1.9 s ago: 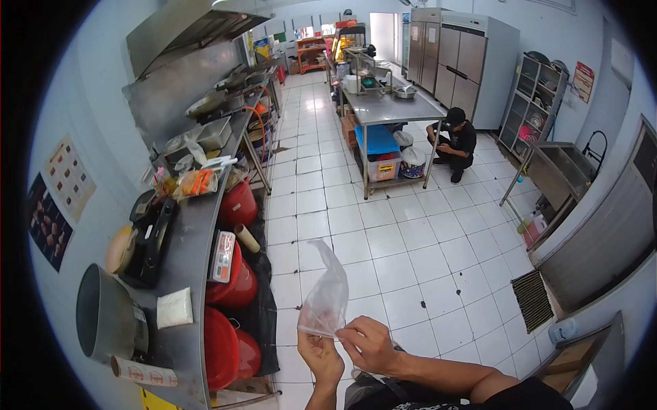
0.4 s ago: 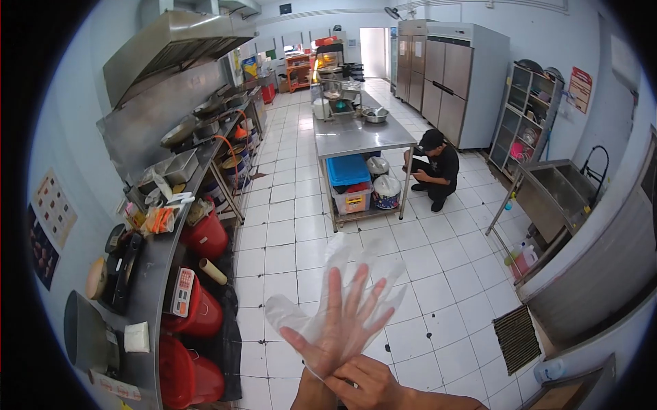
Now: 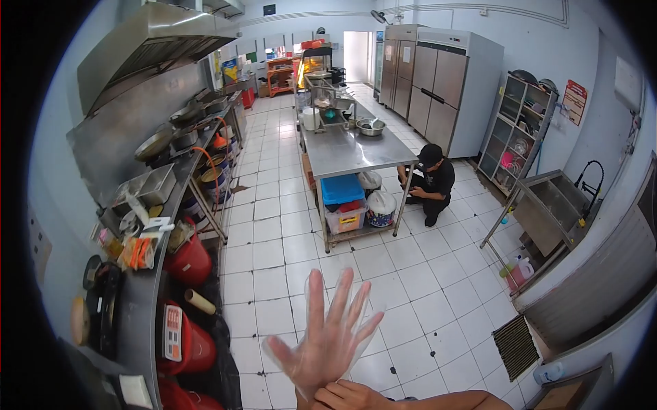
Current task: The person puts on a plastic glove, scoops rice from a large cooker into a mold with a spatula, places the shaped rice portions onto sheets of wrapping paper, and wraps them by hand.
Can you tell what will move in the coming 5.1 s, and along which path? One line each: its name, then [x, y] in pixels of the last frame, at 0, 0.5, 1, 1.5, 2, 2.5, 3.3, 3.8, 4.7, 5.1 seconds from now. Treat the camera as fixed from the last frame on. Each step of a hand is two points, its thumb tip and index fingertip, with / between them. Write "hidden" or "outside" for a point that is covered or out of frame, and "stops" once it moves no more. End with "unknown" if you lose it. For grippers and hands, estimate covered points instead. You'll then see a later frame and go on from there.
small black rice mold bowl: hidden [367, 124] [367, 124] [368, 118] [365, 118] [347, 128] [352, 124] [363, 112] [366, 118] [364, 109]
white plastic rice spatula: hidden [373, 122] [373, 122] [373, 122] [373, 122] [368, 125] [375, 121] [369, 111] [376, 120] [382, 111]
left hand: [265, 331]/[326, 273] [323, 215]/[328, 183] [357, 151]/[351, 152] [372, 124]/[365, 118] [368, 120]/[362, 115] [343, 124]/[347, 127] [347, 121]/[352, 123] [363, 109]/[365, 111] [367, 115]/[367, 117] [361, 104]/[365, 106]
right hand: outside/[318, 409] [342, 257]/[346, 251] [381, 197]/[384, 196] [396, 174]/[399, 175] [385, 120]/[386, 119] [373, 120]/[373, 122] [380, 123]/[381, 125] [377, 116]/[374, 112] [377, 126]/[378, 125] [385, 118]/[385, 117]

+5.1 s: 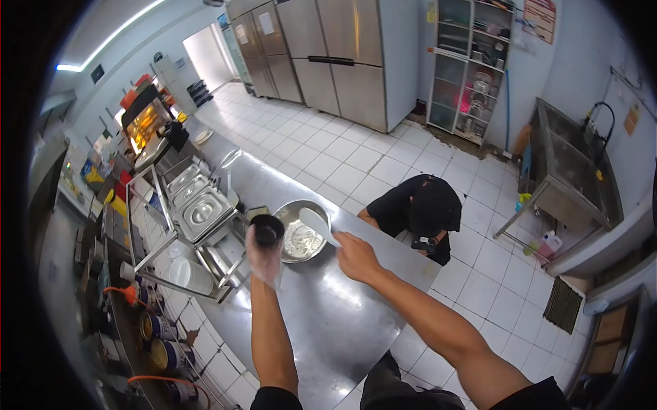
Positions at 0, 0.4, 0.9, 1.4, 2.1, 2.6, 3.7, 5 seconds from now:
small black rice mold bowl: [267, 232] [477, 352] hidden hidden hidden hidden hidden hidden
white plastic rice spatula: [317, 224] [525, 366] hidden hidden hidden hidden hidden hidden
left hand: [251, 227]/[263, 221] [463, 346]/[476, 339] unknown
right hand: [341, 249]/[336, 238] [532, 375]/[535, 368] unknown

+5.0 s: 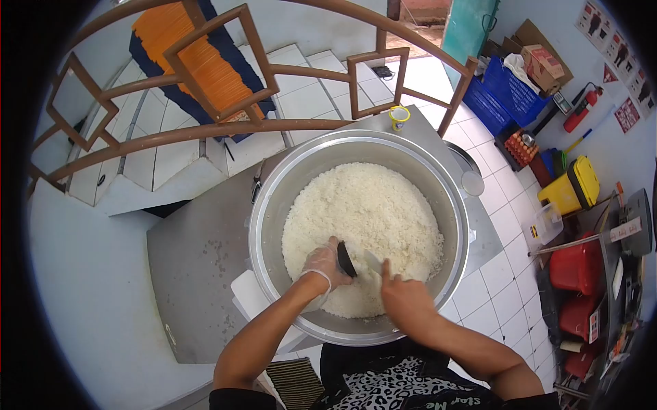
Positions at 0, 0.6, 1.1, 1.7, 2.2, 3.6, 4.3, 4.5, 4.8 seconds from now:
small black rice mold bowl: [345, 259] [333, 269] [339, 269] [348, 268] [356, 266] [350, 260] [371, 263] [371, 249] [362, 252]
white plastic rice spatula: [375, 263] [358, 283] [360, 275] [346, 266] [354, 266] [361, 259] [363, 260] [373, 241] [364, 243]
left hand: [349, 282]/[335, 248] [371, 289]/[338, 247] [374, 282]/[335, 249] [377, 277]/[334, 250] [373, 276]/[342, 246] [345, 259]/[363, 251] [344, 246]/[362, 241] [344, 242]/[359, 227] [330, 250]/[348, 232]
right hand: [393, 293]/[389, 259] [388, 301]/[371, 276] [394, 297]/[379, 273] [378, 284]/[368, 264] [386, 278]/[374, 269] [392, 286]/[374, 264] [406, 278]/[389, 265] [413, 257]/[397, 243] [394, 269]/[377, 251]

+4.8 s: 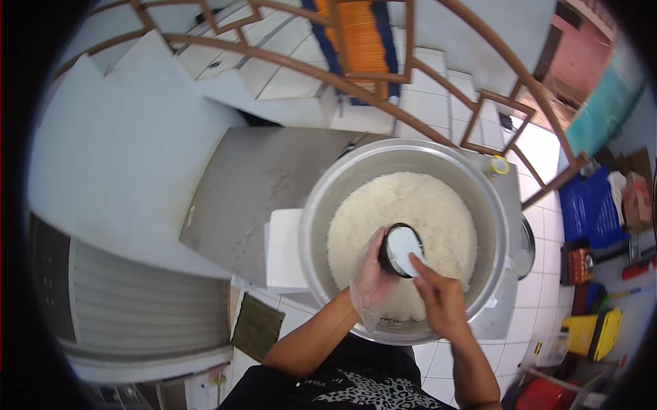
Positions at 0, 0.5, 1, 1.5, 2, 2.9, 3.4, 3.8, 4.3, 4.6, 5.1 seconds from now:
small black rice mold bowl: [400, 251] [264, 236] [249, 216] [306, 297] [316, 300] [234, 255] [242, 261] [267, 281] [257, 271] [279, 285] [236, 211]
white plastic rice spatula: [406, 250] [467, 255] [425, 290] [413, 287] stops
white wrapping paper sheet for a rice portion: [286, 247] [286, 247] [286, 247] [286, 247] [286, 247] [285, 236] [287, 235] [284, 228] [251, 182] [226, 151] [226, 151]
left hand: [378, 231]/[401, 228] [271, 230]/[270, 222] [237, 199]/[259, 205] [284, 222]/[282, 210] [274, 220]/[273, 211] [231, 250]/[236, 247] [238, 255]/[254, 250] [260, 273]/[282, 264] [249, 264]/[261, 265] [272, 276]/[292, 268] [229, 216]/[245, 194]
right hand: [416, 280]/[414, 256] [422, 267]/[432, 256] [347, 276]/[365, 264] [304, 291]/[309, 296] [316, 292]/[324, 294] [274, 260]/[277, 260] [279, 262]/[282, 261] [274, 234]/[277, 236] [233, 167]/[240, 166] [221, 161]/[226, 159] [240, 207]/[251, 208]

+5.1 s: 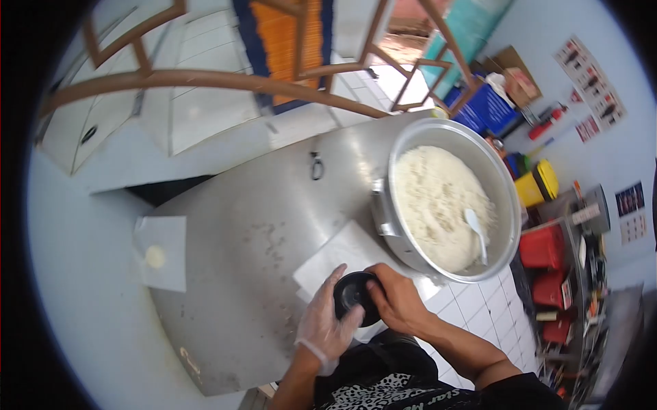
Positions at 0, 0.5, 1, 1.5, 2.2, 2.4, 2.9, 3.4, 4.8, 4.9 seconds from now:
small black rice mold bowl: [358, 298] [453, 218] [439, 206] [438, 213] [443, 218] [445, 218] [449, 218] [478, 201] [484, 194] [488, 192]
white plastic rice spatula: [475, 228] [475, 224] [480, 198] [460, 174] [474, 198] [459, 214] [460, 222] [492, 196] [466, 202] [472, 190]
left hand: [362, 311]/[341, 273] [462, 239]/[445, 192] [449, 224]/[428, 191] [449, 229]/[423, 210] [444, 236]/[439, 206] [447, 234]/[441, 205] [454, 233]/[441, 210] [494, 217]/[471, 189] [485, 208]/[475, 161] [488, 206]/[479, 160]
right hand: [364, 288]/[368, 279] [480, 236]/[485, 216] [497, 193]/[494, 190] [467, 170]/[469, 173] [486, 197]/[485, 197] [472, 214]/[470, 212] [475, 228]/[474, 224] [522, 203]/[518, 188] [497, 203]/[486, 198] [506, 195]/[495, 190]

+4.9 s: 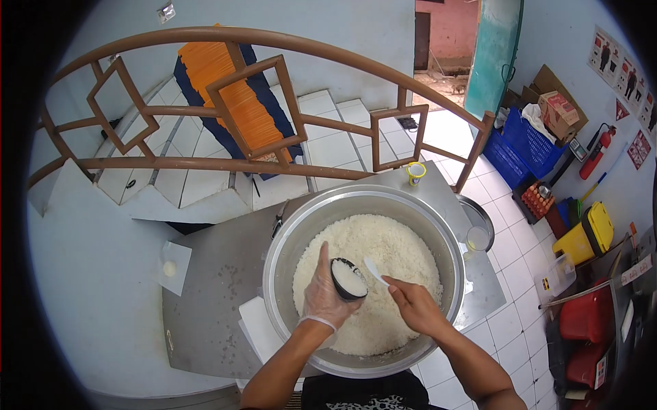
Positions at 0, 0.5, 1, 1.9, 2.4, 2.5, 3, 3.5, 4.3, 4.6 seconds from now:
small black rice mold bowl: [348, 280] [353, 280] [329, 275] [273, 322] [199, 335] [205, 339] [254, 369] [232, 352] [199, 323] [210, 302]
white plastic rice spatula: [376, 272] [384, 281] [348, 270] [387, 296] stops
white wrapping paper sheet for a rice portion: [260, 324] [260, 324] [260, 324] [260, 324] [272, 325] [275, 326] [257, 325] [223, 316] [176, 321] [176, 321]
left hand: [362, 297]/[321, 242] [369, 301]/[338, 255] [304, 261]/[335, 262] [281, 334]/[261, 315] [204, 340]/[202, 330] [210, 347]/[210, 336] [248, 377]/[264, 352] [255, 378]/[274, 364] [177, 320]/[205, 311] [199, 327]/[212, 275]
right hand: [390, 287]/[385, 278] [395, 286]/[385, 274] [358, 298]/[355, 282] [352, 303]/[357, 277] [267, 352]/[267, 343] [271, 351]/[271, 344] [254, 337]/[248, 327] [206, 328]/[206, 327] [246, 324]/[240, 315] [404, 306]/[407, 300]

